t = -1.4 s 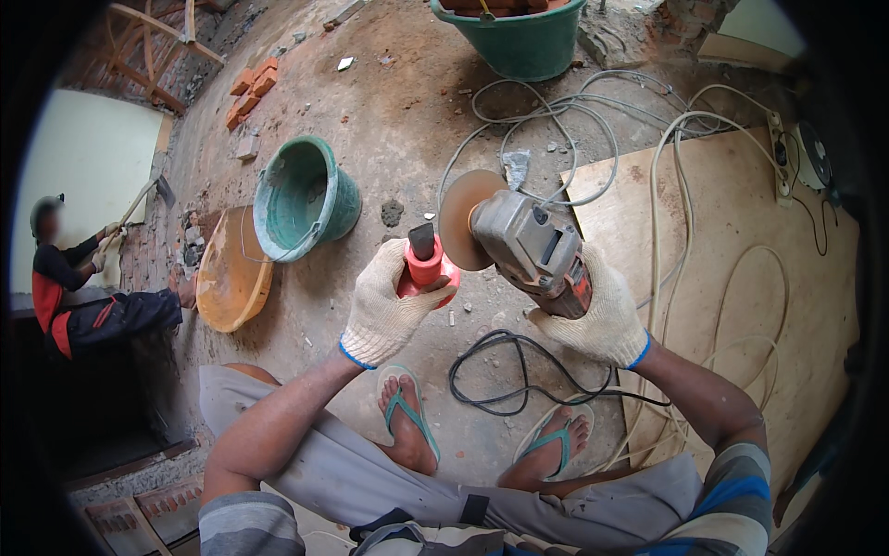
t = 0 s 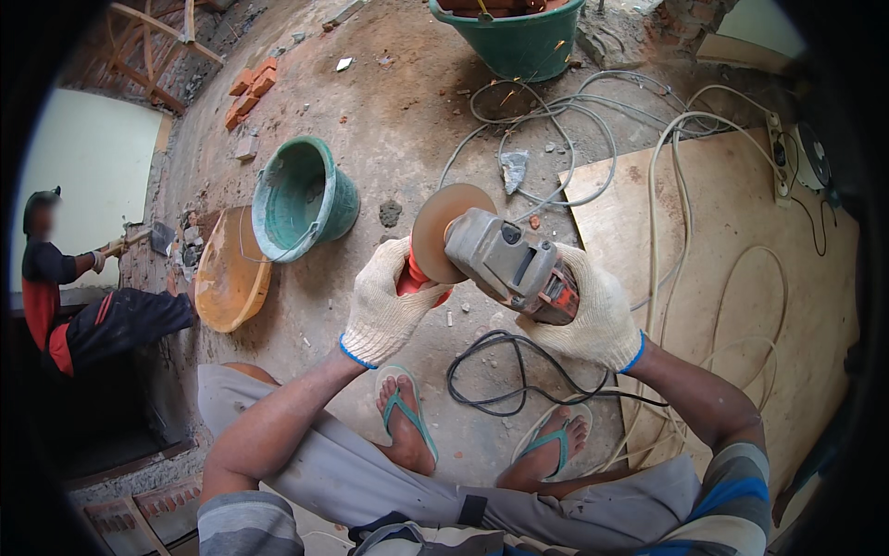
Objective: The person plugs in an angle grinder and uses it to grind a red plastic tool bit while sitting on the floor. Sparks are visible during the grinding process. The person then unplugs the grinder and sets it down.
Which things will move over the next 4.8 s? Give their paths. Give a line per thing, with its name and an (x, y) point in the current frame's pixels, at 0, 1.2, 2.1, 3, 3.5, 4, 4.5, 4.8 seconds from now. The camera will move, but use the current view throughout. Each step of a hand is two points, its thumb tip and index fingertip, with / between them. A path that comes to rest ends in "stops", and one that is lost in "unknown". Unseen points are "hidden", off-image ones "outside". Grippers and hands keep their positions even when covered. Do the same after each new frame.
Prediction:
grey and orange angle grinder: (506, 263) (543, 221) (541, 224) (513, 273) (525, 247) (515, 259) (519, 253) (531, 236)
chisel with red plastic grip: (415, 274) (415, 250) (424, 260) (414, 270) (429, 268) (423, 268) (430, 267) (435, 262)
left hand: (445, 284)/(426, 246) (444, 277)/(427, 244) (438, 284)/(432, 248) (443, 304)/(440, 258) (440, 300)/(440, 253) (441, 297)/(441, 252) (445, 300)/(442, 255) (442, 298)/(438, 248)
right hand: (526, 324)/(543, 247) (541, 298)/(567, 239) (540, 304)/(566, 238) (537, 339)/(547, 254) (537, 328)/(554, 244) (536, 328)/(552, 243) (535, 324)/(553, 241) (537, 315)/(558, 240)

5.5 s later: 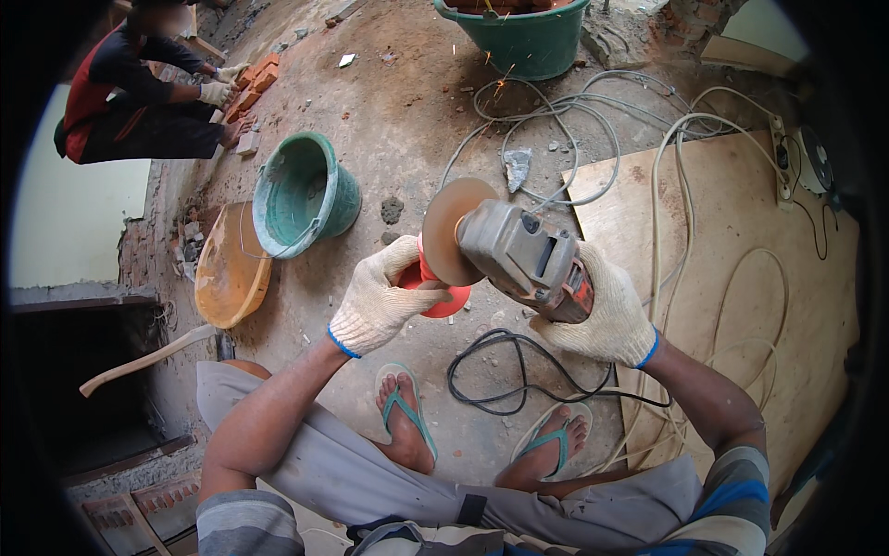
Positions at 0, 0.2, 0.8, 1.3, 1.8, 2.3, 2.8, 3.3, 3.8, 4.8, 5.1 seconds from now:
grey and orange angle grinder: (517, 257) (525, 248) (533, 244) (522, 252) (538, 241) (530, 257) (524, 261) (525, 249) (537, 247) (521, 257) (519, 259)

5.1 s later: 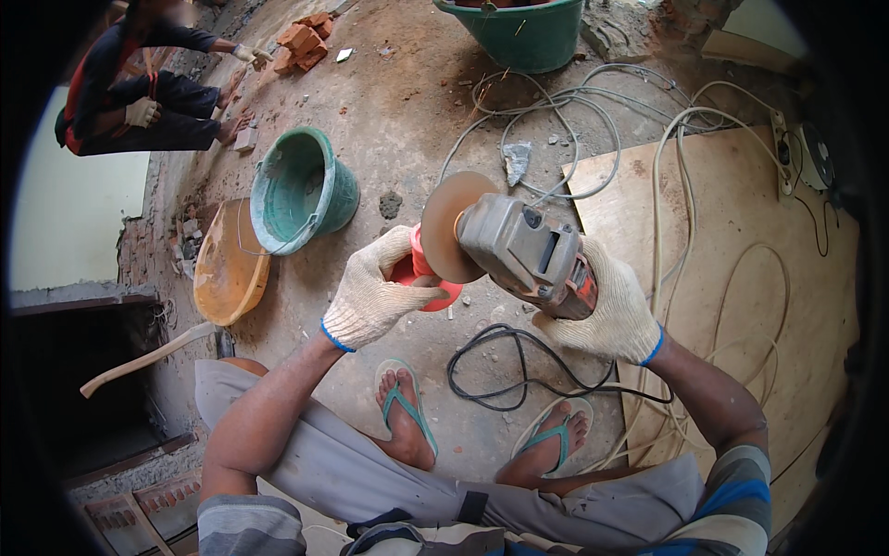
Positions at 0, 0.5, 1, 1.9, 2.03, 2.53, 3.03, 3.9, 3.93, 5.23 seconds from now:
grey and orange angle grinder: (518, 253) (523, 247) (530, 237) (530, 235) (520, 248) (518, 248) (537, 243) (523, 244) stops

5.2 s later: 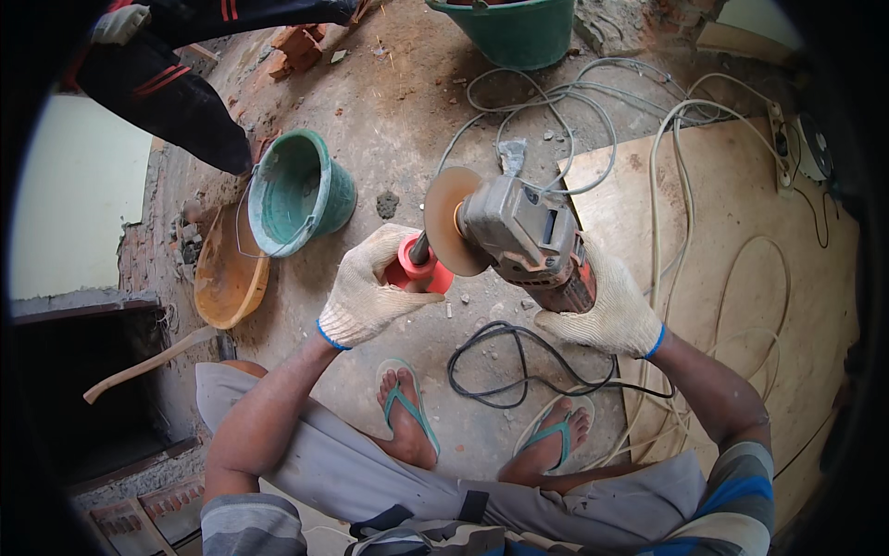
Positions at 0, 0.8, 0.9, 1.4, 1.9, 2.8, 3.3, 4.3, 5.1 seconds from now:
grey and orange angle grinder: (521, 238) (521, 255) (521, 255) (522, 258) (534, 249) (520, 258) (517, 257) (530, 244) (515, 258)

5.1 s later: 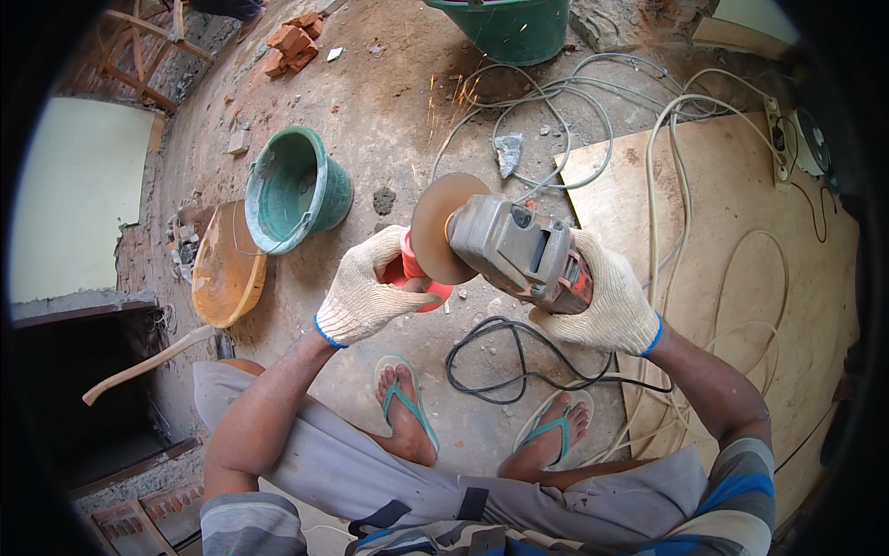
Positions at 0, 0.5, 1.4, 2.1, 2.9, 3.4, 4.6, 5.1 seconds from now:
grey and orange angle grinder: (513, 252) (515, 248) (525, 230) (516, 237) (523, 234) (531, 229) (551, 222) (528, 244)
chisel with red plastic grip: (413, 263) (417, 262) (424, 259) (414, 258) (416, 259) (416, 259) (403, 220) (397, 215)
left hand: (429, 290)/(427, 243) (432, 287)/(430, 245) (432, 291)/(433, 247) (424, 285)/(425, 241) (429, 300)/(424, 241) (429, 293)/(422, 238) (405, 251)/(397, 204) (383, 241)/(386, 197)
right hand: (539, 321)/(552, 233) (541, 313)/(555, 231) (539, 309)/(558, 226) (536, 317)/(551, 236) (537, 316)/(551, 237) (541, 311)/(557, 235) (559, 294)/(579, 225) (555, 304)/(566, 232)

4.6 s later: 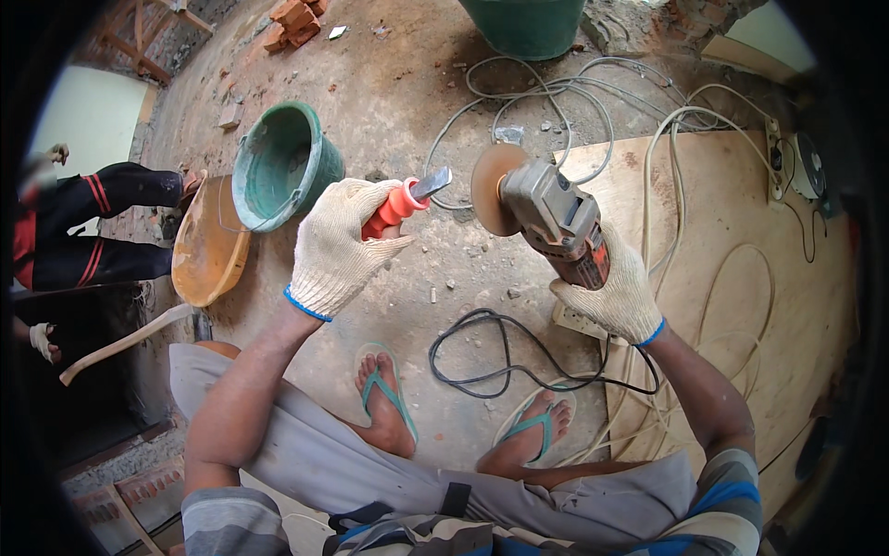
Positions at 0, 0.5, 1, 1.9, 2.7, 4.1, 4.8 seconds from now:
grey and orange angle grinder: (550, 217) (525, 237) (520, 238) (543, 202) (518, 205) (525, 207) (527, 197)
chisel with red plastic grip: (400, 203) (394, 197) (398, 207) (388, 212) (409, 234) (399, 232) (400, 232)
left hand: (399, 235)/(395, 185) (376, 224)/(384, 177) (381, 225)/(389, 185) (388, 233)/(408, 206) (406, 272)/(420, 236) (380, 278)/(414, 235) (394, 270)/(414, 234)
right hand: (554, 290)/(577, 222) (548, 299)/(565, 228) (547, 299)/(562, 227) (552, 281)/(573, 212) (536, 287)/(560, 214) stops

